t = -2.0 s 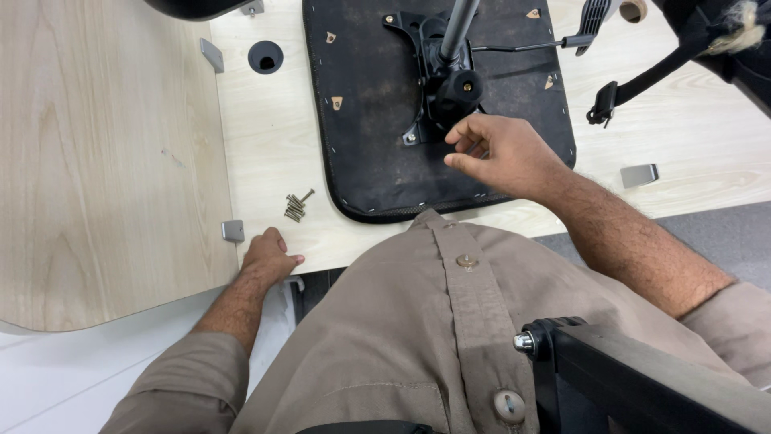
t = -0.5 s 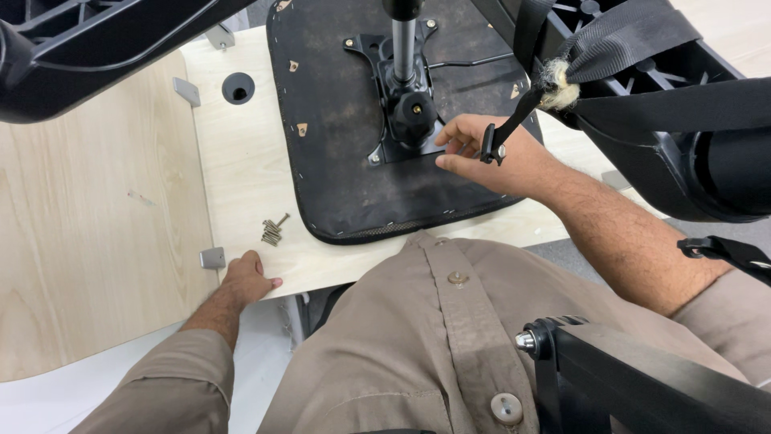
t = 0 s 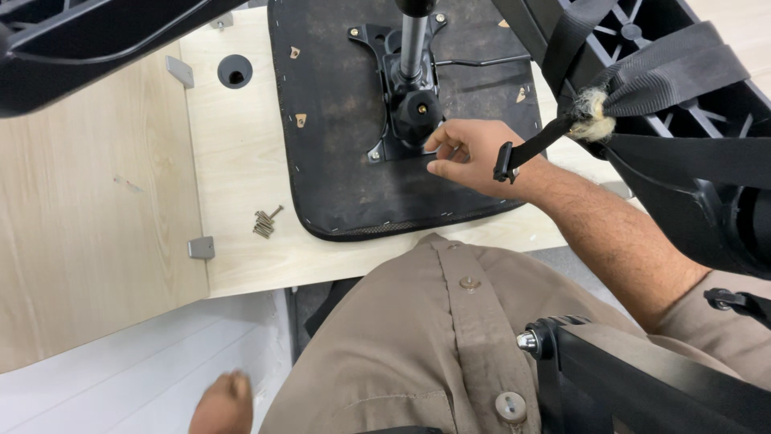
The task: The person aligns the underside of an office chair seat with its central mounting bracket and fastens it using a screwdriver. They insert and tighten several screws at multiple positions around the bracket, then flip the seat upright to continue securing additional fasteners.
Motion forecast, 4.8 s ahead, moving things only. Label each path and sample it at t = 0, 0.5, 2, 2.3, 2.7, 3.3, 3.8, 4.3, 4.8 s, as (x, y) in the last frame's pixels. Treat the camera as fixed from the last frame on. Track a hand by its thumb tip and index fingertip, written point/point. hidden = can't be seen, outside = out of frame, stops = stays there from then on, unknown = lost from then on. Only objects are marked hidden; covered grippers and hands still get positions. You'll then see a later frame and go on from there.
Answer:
black-handled screwdriver: hidden hidden (358, 163) (415, 114) (424, 114) (421, 117) (426, 111) (422, 109) (428, 104)
metal screw: (373, 154) (373, 154) (373, 154) (373, 154) (373, 154) (382, 178) (382, 182) (383, 181) (390, 176)
left hand: (251, 361)/(249, 371) (257, 356)/(251, 367) (377, 165)/(364, 174) (348, 125)/(349, 142) (374, 167)/(378, 162) (380, 153)/(380, 153) (436, 107)/(416, 108) (441, 103)/(418, 95) (444, 105)/(422, 99)
right hand: (434, 169)/(435, 150) (424, 188)/(423, 170) (372, 181)/(361, 146) (412, 128)/(426, 100) (430, 119)/(446, 96) (424, 127)/(440, 103) (416, 130)/(440, 96) (418, 119)/(433, 91) (427, 118)/(448, 99)

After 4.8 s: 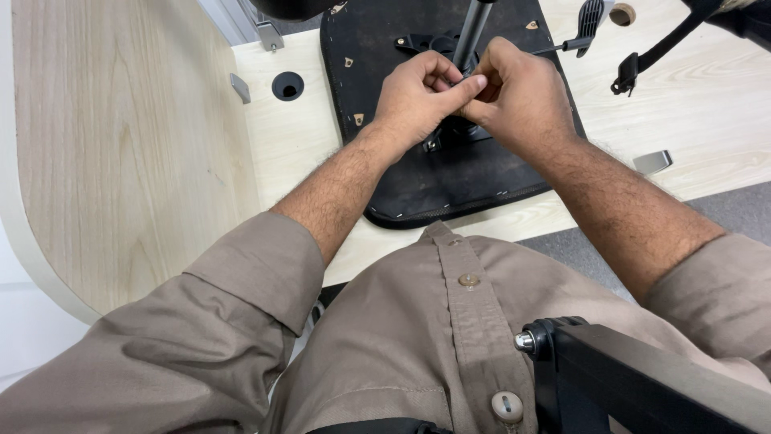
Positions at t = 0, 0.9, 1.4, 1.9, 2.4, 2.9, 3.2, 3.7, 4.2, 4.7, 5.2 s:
black-handled screwdriver: (464, 87) (440, 88) (432, 86) (435, 97) (436, 101) (438, 97) (438, 95) (438, 92) (441, 91) (443, 94) (440, 98)
metal screw: (430, 146) (417, 147) (419, 150) (417, 159) stops
left hand: (480, 88)/(456, 84) (456, 86)/(430, 75) (450, 92)/(416, 83) (454, 102)/(423, 88) (453, 106)/(424, 94) (446, 102)/(429, 90) (453, 100)/(424, 101) (451, 94)/(423, 95) (452, 102)/(428, 90) (452, 104)/(429, 96) (448, 106)/(421, 87)
right hand: (462, 100)/(484, 82) (435, 118)/(455, 92) (432, 114)/(448, 90) (436, 130)/(449, 103) (436, 125)/(445, 92) (440, 115)/(443, 88) (432, 134)/(438, 89) (442, 117)/(446, 82) (438, 127)/(437, 87) (438, 129)/(435, 88) (436, 133)/(426, 91)

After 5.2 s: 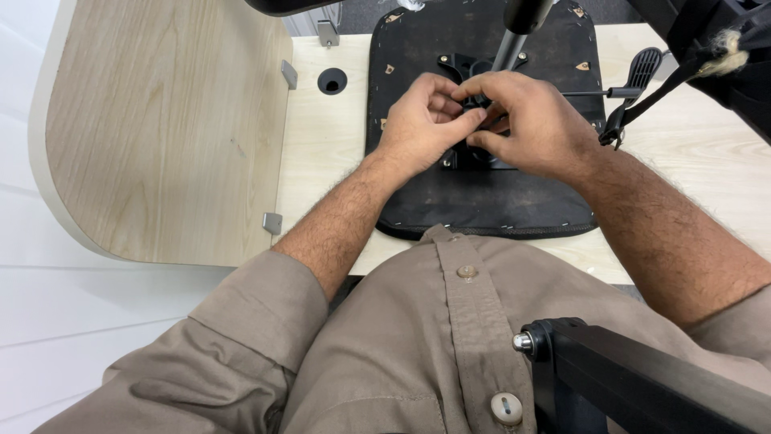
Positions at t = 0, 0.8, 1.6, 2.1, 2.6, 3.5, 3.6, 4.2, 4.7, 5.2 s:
black-handled screwdriver: (472, 106) (470, 105) (459, 92) (465, 99) (464, 103) (459, 112) (462, 111) (367, 82) (367, 193) (369, 201)
black chair base with casters: (720, 48) (720, 48) (720, 48) (720, 48) (720, 48) (720, 48) (720, 48) (750, 55) (750, 47) (358, 38)
left hand: (479, 115)/(456, 94) (482, 115)/(460, 93) (473, 101)/(450, 75) (478, 110)/(453, 87) (470, 111)/(457, 71) (472, 104)/(452, 91) (475, 107)/(459, 100) (310, 12)/(339, 30) (430, 198)/(446, 163) (431, 201)/(440, 170)
right hand: (464, 140)/(459, 98) (465, 128)/(484, 100) (456, 130)/(473, 102) (456, 130)/(474, 98) (457, 134)/(459, 92) (517, 95)/(544, 70) (563, 85)/(580, 74) (668, 93)/(662, 128) (701, 100)/(672, 117) (748, 69)/(707, 90)

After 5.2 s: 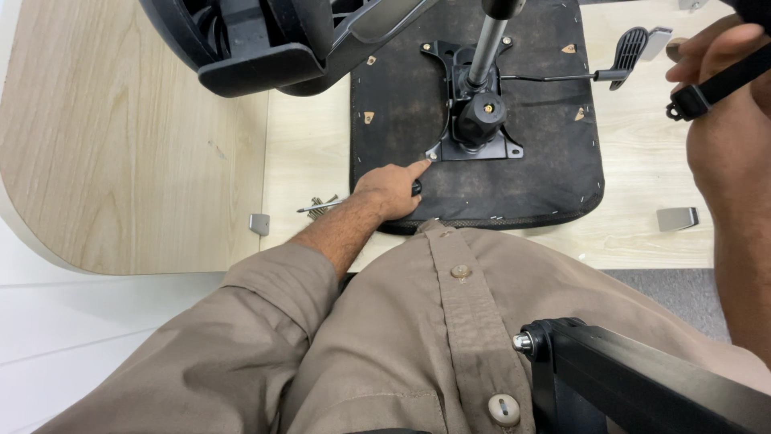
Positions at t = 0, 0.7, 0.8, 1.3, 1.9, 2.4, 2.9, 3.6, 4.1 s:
black-handled screwdriver: (355, 199) (470, 147) (469, 153) (468, 177) (466, 178) (462, 176) (474, 165) (484, 160) (484, 160)
black chair base with casters: (325, 36) (309, 40) (309, 40) (309, 40) (309, 40) (309, 40) (309, 40) (309, 40) (300, 40)
metal screw: hidden hidden hidden (323, 198) (324, 178) (324, 160) (405, 164) stops
left hand: (418, 196)/(425, 164) (427, 104)/(431, 124) (387, 129)/(392, 144) (325, 193)/(316, 185) (329, 197)/(325, 197) (327, 162)/(322, 159) (402, 168)/(407, 148) (409, 174)/(405, 150) (402, 175)/(397, 155)
right hand: (724, 51)/(685, 73) (464, 170)/(466, 172) (468, 176)/(473, 180) (467, 195)/(478, 202) (472, 198)/(475, 197) (479, 195)/(477, 173) (523, 164)/(539, 151) (638, 97)/(634, 119) (769, 57)/(697, 69)

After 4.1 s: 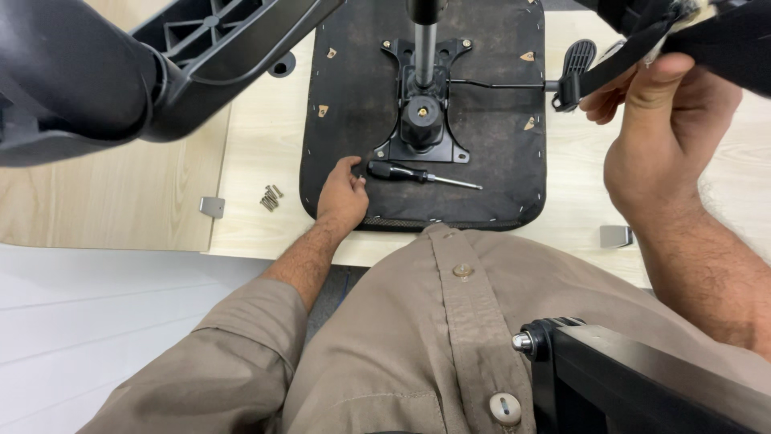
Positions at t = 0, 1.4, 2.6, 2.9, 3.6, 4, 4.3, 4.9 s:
black-handled screwdriver: (419, 176) (419, 176) (419, 176) (419, 176) (435, 174) (427, 172) (450, 175) (529, 127)
black chair base with casters: (199, 60) (238, 82) stops
metal screw: (360, 178) (449, 165) (469, 153) (468, 154) stops
left hand: (361, 182)/(356, 162) (450, 173)/(450, 158) (449, 203)/(454, 161) (450, 203)/(453, 161) (432, 198)/(439, 167) (391, 187)/(395, 164) (447, 189)/(445, 164) (451, 199)/(455, 164)
right hand: (662, 85)/(612, 91) (449, 178)/(453, 175) (474, 156)/(472, 147) (461, 160)/(481, 156) (468, 165)/(484, 150) (493, 171)/(502, 166) (460, 203)/(461, 167) (527, 121)/(547, 73)

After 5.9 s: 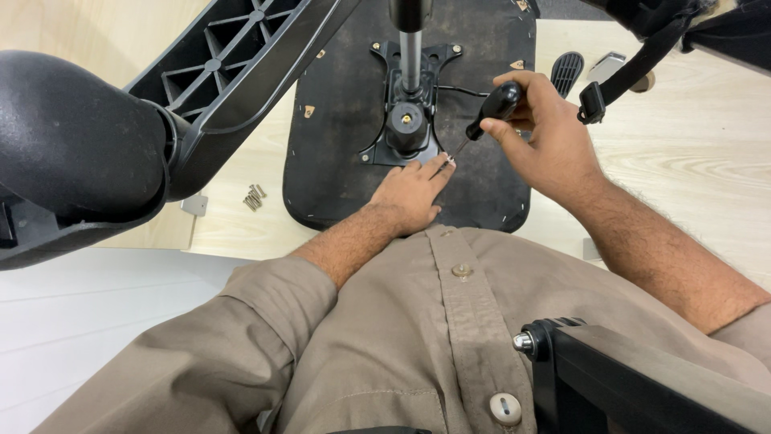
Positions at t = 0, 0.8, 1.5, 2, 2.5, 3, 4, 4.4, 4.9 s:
black-handled screwdriver: (487, 117) (482, 120) (475, 114) (465, 115) (466, 115) (472, 116) (470, 121) (469, 118) (464, 116)
left hand: (436, 213)/(449, 165) (442, 145)/(442, 144) (484, 125)/(470, 108) (486, 107)/(451, 56) (483, 108)/(459, 74) (490, 121)/(467, 99) (490, 118)/(466, 109) (489, 119)/(462, 110) (479, 112)/(456, 103)
right hand: (489, 124)/(504, 86) (463, 128)/(506, 98) (470, 141)/(470, 88) (463, 138)/(476, 78) (461, 120)/(485, 95) (472, 128)/(491, 99) (471, 129)/(491, 101) (476, 125)/(494, 106) (465, 123)/(488, 100)

